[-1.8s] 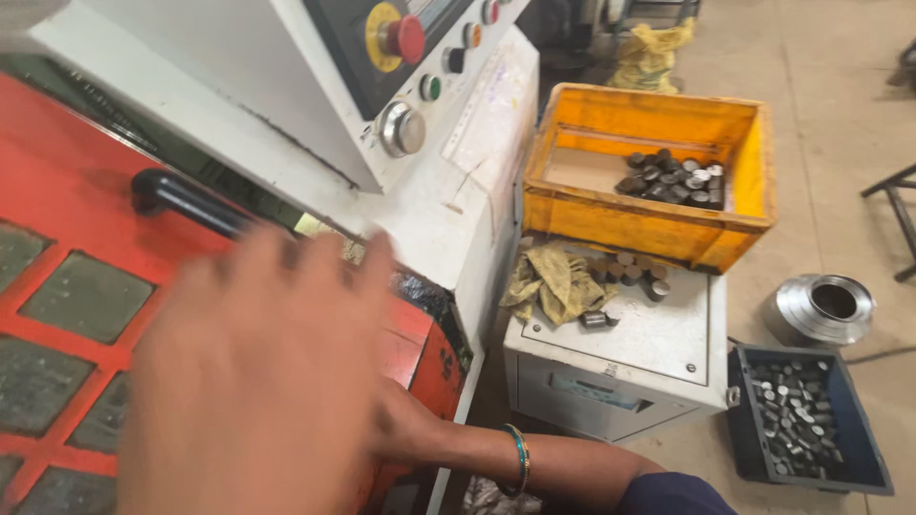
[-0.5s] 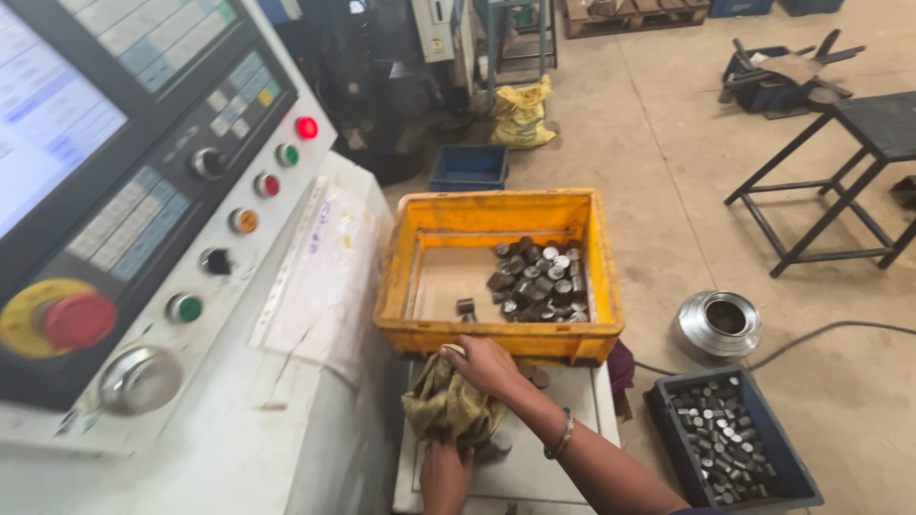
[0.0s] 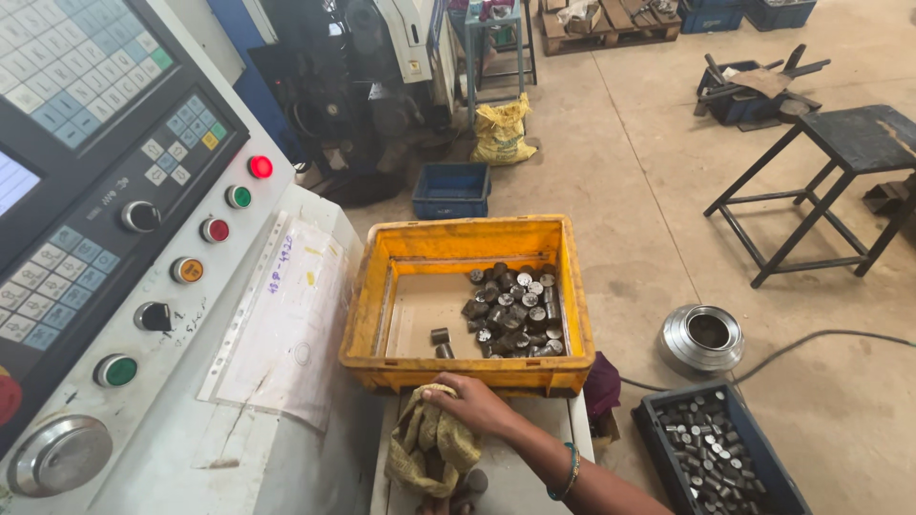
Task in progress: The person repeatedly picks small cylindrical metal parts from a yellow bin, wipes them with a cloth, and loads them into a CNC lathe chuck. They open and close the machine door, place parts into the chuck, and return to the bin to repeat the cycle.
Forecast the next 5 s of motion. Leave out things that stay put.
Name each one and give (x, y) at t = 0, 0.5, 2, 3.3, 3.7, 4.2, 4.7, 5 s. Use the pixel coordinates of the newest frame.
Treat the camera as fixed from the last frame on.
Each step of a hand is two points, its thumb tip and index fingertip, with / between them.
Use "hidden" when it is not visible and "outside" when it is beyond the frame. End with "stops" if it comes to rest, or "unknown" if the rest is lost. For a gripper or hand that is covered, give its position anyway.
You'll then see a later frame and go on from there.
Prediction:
yellow wiping cloth: (431, 443) (424, 450) (387, 451) (385, 452) (399, 477) (406, 474) (392, 484) (388, 462)
left hand: (462, 464)/(446, 445) (433, 457)/(422, 439) (382, 426)/(392, 418) (375, 435)/(376, 429) (379, 446)/(387, 434) (376, 437)/(380, 432) (373, 440)/(385, 435) (361, 446)/(359, 436)
right hand: (425, 394)/(430, 387) (414, 406)/(423, 394) (382, 444)/(376, 418) (372, 427)/(372, 418) (378, 423)/(388, 427) (393, 420)/(401, 405) (375, 431)/(385, 431) (379, 416)/(393, 416)

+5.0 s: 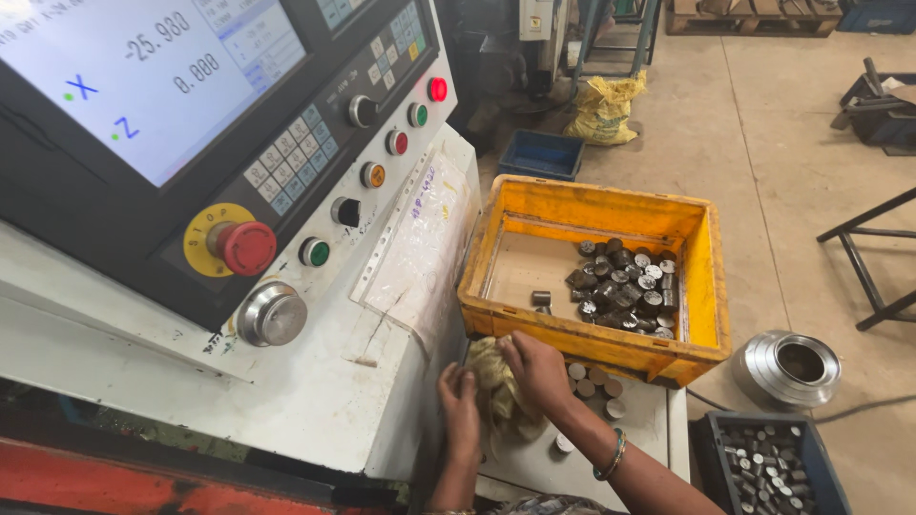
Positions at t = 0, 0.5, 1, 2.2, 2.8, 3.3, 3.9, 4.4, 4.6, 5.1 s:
yellow wiping cloth: (499, 389) (495, 403) (497, 400) (528, 352) (543, 339) (542, 340) (557, 340) (651, 312) (626, 331) (573, 374)
small steel cylinder blank: hidden hidden hidden (500, 424) (499, 412) (498, 400) (487, 408) stops
left hand: (468, 371)/(460, 362) (462, 378)/(491, 367) (470, 385)/(494, 371) (490, 404)/(495, 399) (498, 416)/(508, 395) (493, 397)/(497, 379) (542, 434)/(543, 407) (543, 417)/(537, 378) (550, 409)/(541, 373) (533, 382)/(526, 369)
right hand: (502, 345)/(510, 349) (481, 363)/(486, 366) (490, 347)/(486, 350) (562, 296)/(537, 310) (585, 285)/(562, 296) (582, 290)/(559, 302) (609, 286)/(582, 299) (739, 262)/(683, 247) (681, 276)/(634, 275) (557, 342)/(558, 334)

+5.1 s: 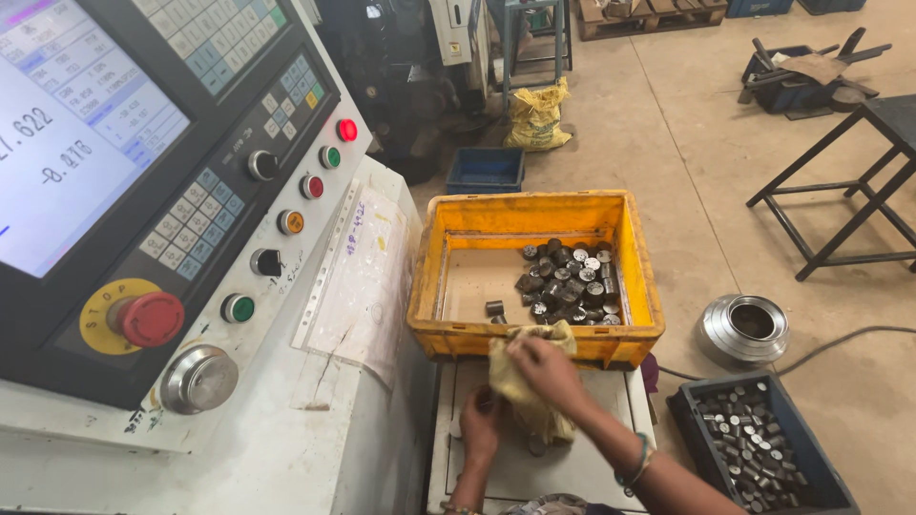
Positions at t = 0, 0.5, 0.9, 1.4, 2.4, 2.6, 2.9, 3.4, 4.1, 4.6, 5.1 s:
yellow wiping cloth: (532, 381) (515, 396) (523, 396) (532, 399) (565, 378) (560, 407) (534, 426) (548, 430) (504, 453) (463, 514) outside
small steel cylinder blank: (485, 402) (487, 400) (475, 385) (487, 383) (479, 391) stops
small steel cylinder blank: (537, 445) (537, 445) (537, 445) (537, 445) (503, 431) (496, 428) (486, 424) (533, 409) hidden hidden hidden
left hand: (501, 396)/(493, 384) (508, 396)/(491, 380) (487, 392)/(472, 373) (489, 395)/(480, 377) (544, 464)/(530, 429) (529, 445)/(514, 435) (505, 428)/(488, 412) (548, 431)/(505, 376) (466, 443)/(467, 437) (439, 493)/(435, 470) (390, 514)/(417, 493)
right hand: (511, 352)/(513, 345) (494, 361)/(503, 369) (504, 348)/(521, 358) (514, 358)/(530, 359) (550, 313)/(555, 319) (532, 344)/(534, 345) (511, 425)/(514, 389) (535, 404)/(524, 388) (498, 405)/(487, 408) (438, 472)/(435, 451) outside/(405, 505)

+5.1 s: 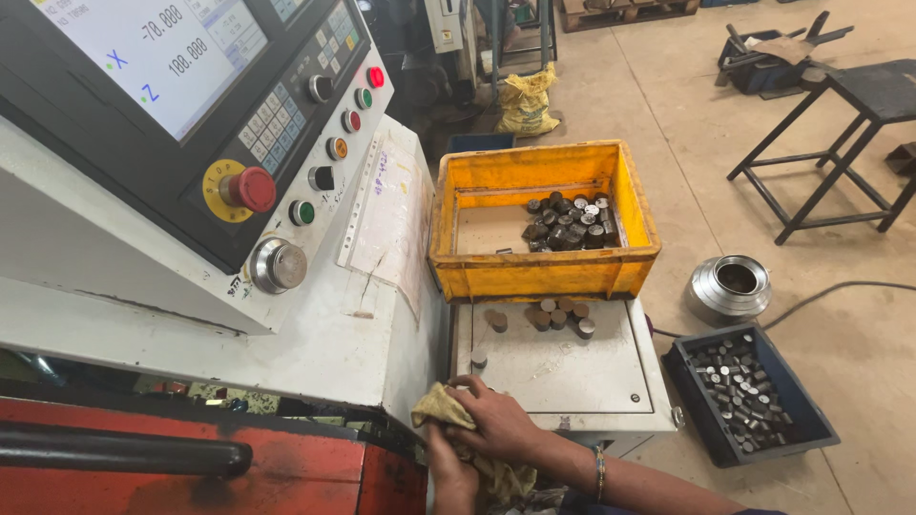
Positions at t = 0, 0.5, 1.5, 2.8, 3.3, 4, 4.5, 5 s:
yellow wiping cloth: (469, 436) (486, 405) (495, 388) (518, 359) stops
red sliding lathe door with window grid and black handle: (157, 465) (157, 465) (157, 465) (157, 465) outside outside outside hidden
small steel cylinder blank: hidden hidden hidden (527, 275) (460, 363) (429, 487) (422, 456) (355, 474)
left hand: (428, 418)/(450, 403) (467, 399)/(457, 382) (506, 388)/(471, 368) (360, 359)/(317, 378) (138, 415)/(114, 408) (124, 428)/(131, 426) outside outside
right hand: (453, 429)/(448, 391) (460, 368)/(456, 359) (484, 374)/(469, 361) (518, 291)/(509, 275) (460, 380)/(438, 359) (442, 491)/(422, 468) (433, 423)/(416, 436) (347, 432)/(351, 485)

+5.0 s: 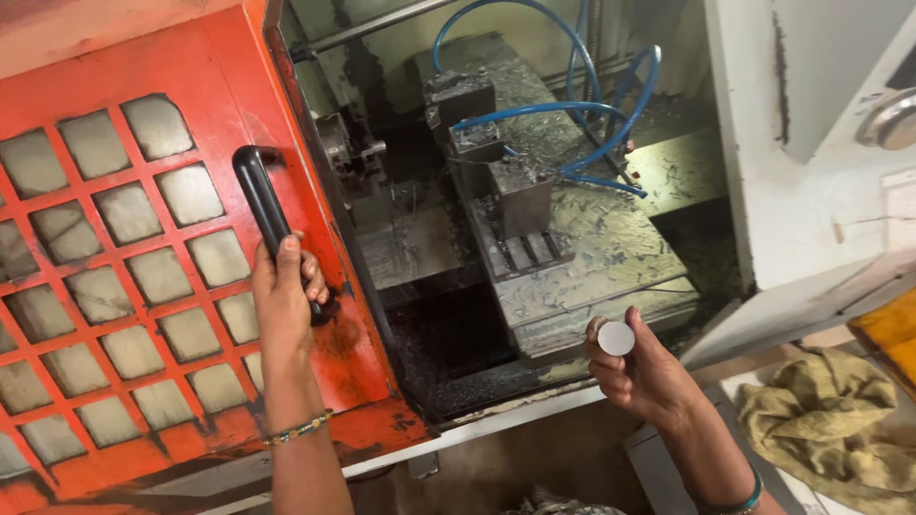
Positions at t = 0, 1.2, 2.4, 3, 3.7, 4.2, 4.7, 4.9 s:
red sliding lathe door with window grid and black handle: (136, 250) (148, 234) (152, 213) (160, 208) (161, 209) (150, 202) stops
small steel cylinder blank: (613, 338) hidden hidden (404, 140) stops
shiny machined steel part: (374, 149) (374, 149) (428, 113) (418, 111) hidden hidden hidden hidden
left hand: (290, 238)/(303, 238) (357, 260)/(332, 259) (323, 282)/(298, 286) (330, 275)/(305, 279) (334, 274)/(308, 278) (327, 274)/(301, 278) (326, 279)/(296, 285) (325, 279)/(296, 284)
right hand: (637, 308)/(597, 337) (432, 160)/(433, 158) (435, 127)/(424, 127) (414, 122)/(416, 123) (414, 126)/(410, 126) (410, 120)/(416, 136) stops

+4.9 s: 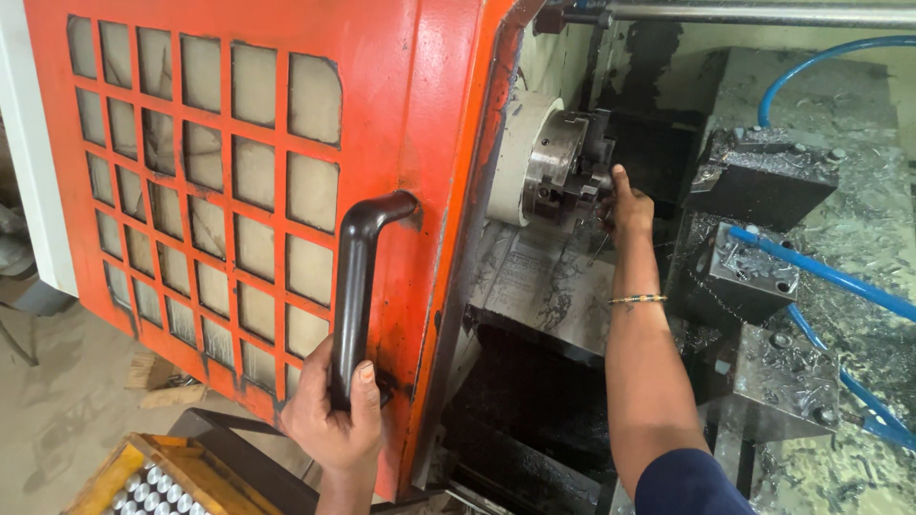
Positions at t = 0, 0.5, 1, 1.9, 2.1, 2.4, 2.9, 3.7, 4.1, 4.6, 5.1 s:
red sliding lathe door with window grid and black handle: (233, 193) (227, 201) (231, 199) (232, 208) (235, 214) (226, 221) (249, 180) (423, 211) (480, 235) (458, 271) (438, 281)
left hand: (366, 358)/(339, 336) (359, 363)/(337, 338) (357, 361)/(332, 335) (363, 361)/(343, 336) (373, 373)/(356, 345) (396, 383)/(379, 331) (357, 341)/(365, 297) (515, 408)/(515, 360) (639, 493)/(643, 429) outside/(689, 453) outside
right hand: (617, 166)/(609, 193) (614, 167)/(604, 193) (617, 168)/(607, 195) (610, 171)/(599, 191) (608, 170)/(606, 189) (607, 185)/(607, 204) (668, 452)/(656, 463) outside outside outside outside/(504, 490)

